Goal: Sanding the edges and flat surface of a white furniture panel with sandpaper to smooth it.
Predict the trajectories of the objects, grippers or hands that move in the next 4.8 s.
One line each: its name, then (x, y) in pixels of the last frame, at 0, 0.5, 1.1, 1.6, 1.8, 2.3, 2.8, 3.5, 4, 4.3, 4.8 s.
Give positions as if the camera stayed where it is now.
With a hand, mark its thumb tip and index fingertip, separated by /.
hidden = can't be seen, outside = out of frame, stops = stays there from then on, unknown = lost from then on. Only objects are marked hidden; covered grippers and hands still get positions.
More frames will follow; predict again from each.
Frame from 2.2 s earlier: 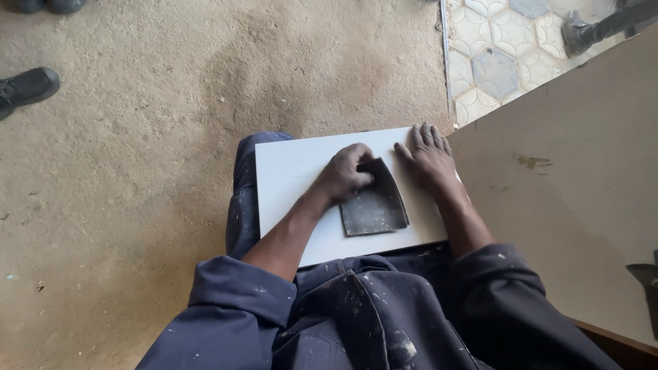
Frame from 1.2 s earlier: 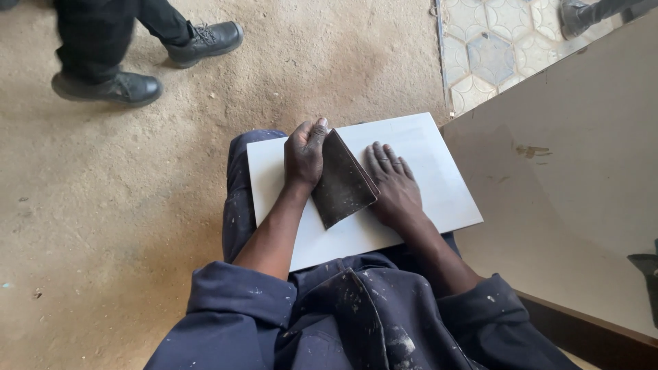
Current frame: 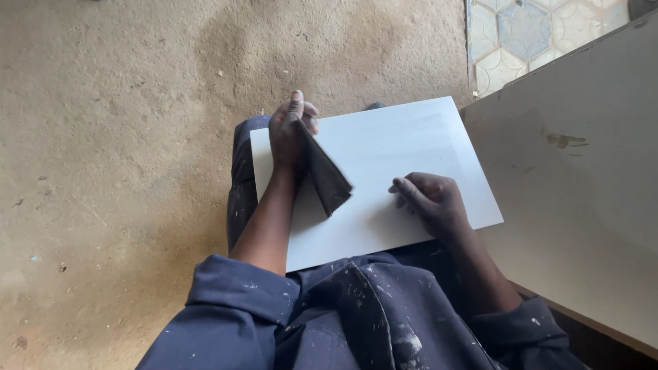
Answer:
folded dark sandpaper: (325, 172) (360, 199) (427, 207) (429, 168) (422, 164) (419, 152) (411, 148) (410, 145) (412, 158) (411, 157) (400, 145)
white furniture panel: (370, 183) (370, 183) (366, 186) (357, 200) (355, 202) (352, 201) (350, 199) (349, 199) (351, 202) (350, 202) (345, 203)
left hand: (295, 93)/(313, 111) (382, 150)/(380, 152) (394, 126)/(373, 103) (383, 121)/(358, 118) (378, 121)/(372, 117) (374, 121)/(371, 116) (373, 122)/(372, 118) stops
right hand: (395, 180)/(393, 196) (395, 182)/(389, 172) (432, 182)/(419, 165) (409, 138)/(431, 135) (413, 135)/(422, 131) (399, 124)/(414, 119) (395, 120)/(405, 117) (393, 118)/(402, 116) (400, 131)/(405, 131) (398, 130)/(404, 131) (391, 116)/(397, 118)

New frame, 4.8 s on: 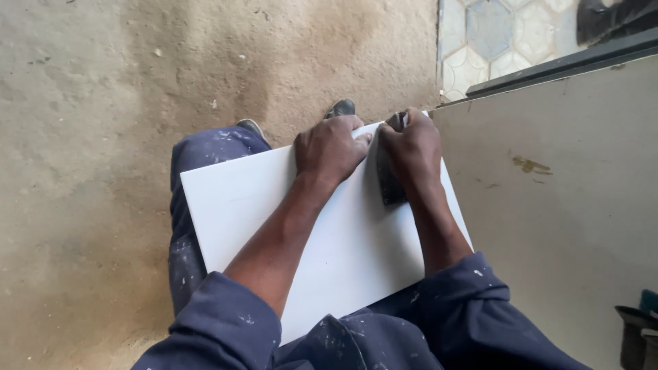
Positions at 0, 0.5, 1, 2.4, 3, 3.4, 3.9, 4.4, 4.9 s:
folded dark sandpaper: (392, 164) (397, 161) (423, 210) (433, 158) (428, 162) (421, 159) (419, 165) (377, 195) (360, 204)
white furniture panel: (325, 226) (323, 227) (326, 232) (341, 228) (336, 229) (337, 231) (341, 225) stops
left hand: (363, 135)/(362, 135) (368, 139)/(357, 139) (370, 132)/(351, 147) (285, 74)/(298, 80) (403, 182)/(372, 131) (328, 255)/(275, 205) (298, 269)/(275, 225) (261, 255)/(254, 224) (285, 247)/(269, 214)
right hand: (385, 129)/(391, 131) (388, 125)/(398, 131) (413, 179)/(421, 173) (379, 168)/(405, 125) (427, 148)/(441, 121) (419, 144)/(431, 120) (406, 158)/(406, 131) (330, 226)/(333, 185) (334, 233)/(319, 211)

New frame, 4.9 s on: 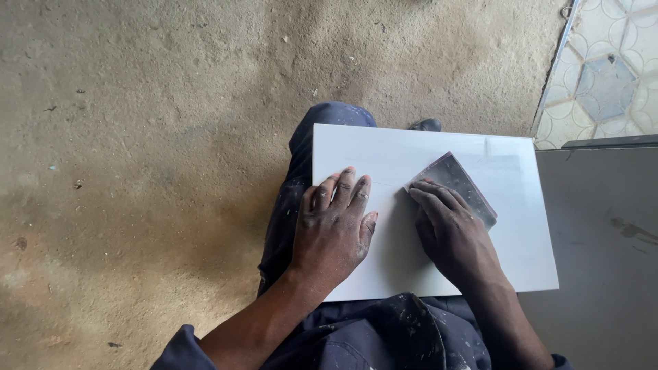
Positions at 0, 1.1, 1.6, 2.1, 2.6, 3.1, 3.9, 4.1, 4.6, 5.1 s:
folded dark sandpaper: (452, 194) (410, 187) (431, 189) (394, 178) (471, 206) (503, 168) (529, 154) (534, 155) (546, 157) (423, 222)
white furniture panel: (432, 211) (433, 222) (430, 218) (430, 222) (426, 219) (432, 222) (421, 204) (421, 200) (437, 197) (443, 201)
left hand: (373, 212)/(366, 181) (348, 130)/(345, 132) (346, 117)/(341, 134) (350, 116)/(343, 135) (336, 118)/(341, 134) (345, 113)/(340, 130) (347, 125)/(337, 126) (398, 175)/(366, 139) (420, 290)/(432, 231) (364, 183)/(342, 146)
right hand: (420, 214)/(410, 192) (378, 209)/(369, 197) (398, 211)/(387, 201) (360, 201)/(351, 194) (450, 207)/(452, 166) (485, 156)/(490, 141) (519, 129)/(550, 123) (520, 130)/(552, 125) (526, 132)/(537, 116) (368, 222)/(379, 183)

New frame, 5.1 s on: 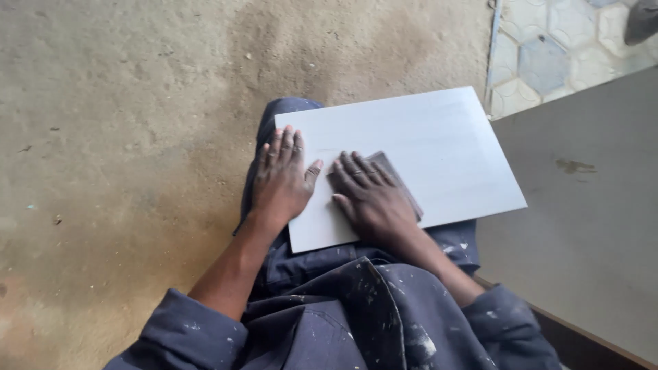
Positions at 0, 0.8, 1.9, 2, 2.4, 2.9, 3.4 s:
folded dark sandpaper: (380, 189) (362, 120) (488, 161) (487, 162) (455, 161) (331, 175) (458, 163)
white furniture panel: (393, 166) (410, 163) (392, 162) (397, 159) (387, 151) (382, 156) (388, 145)
left hand: (321, 163)/(297, 135) (340, 158)/(308, 124) (388, 236)/(382, 182) (374, 233)/(369, 181) (293, 219)/(298, 177) (284, 180)/(289, 172) (330, 148)/(297, 122)
right hand: (331, 198)/(336, 163) (343, 131)/(333, 112) (454, 141)/(474, 126) (452, 141)/(471, 125) (424, 148)/(441, 127) (295, 185)/(304, 143) (431, 164)/(443, 138)

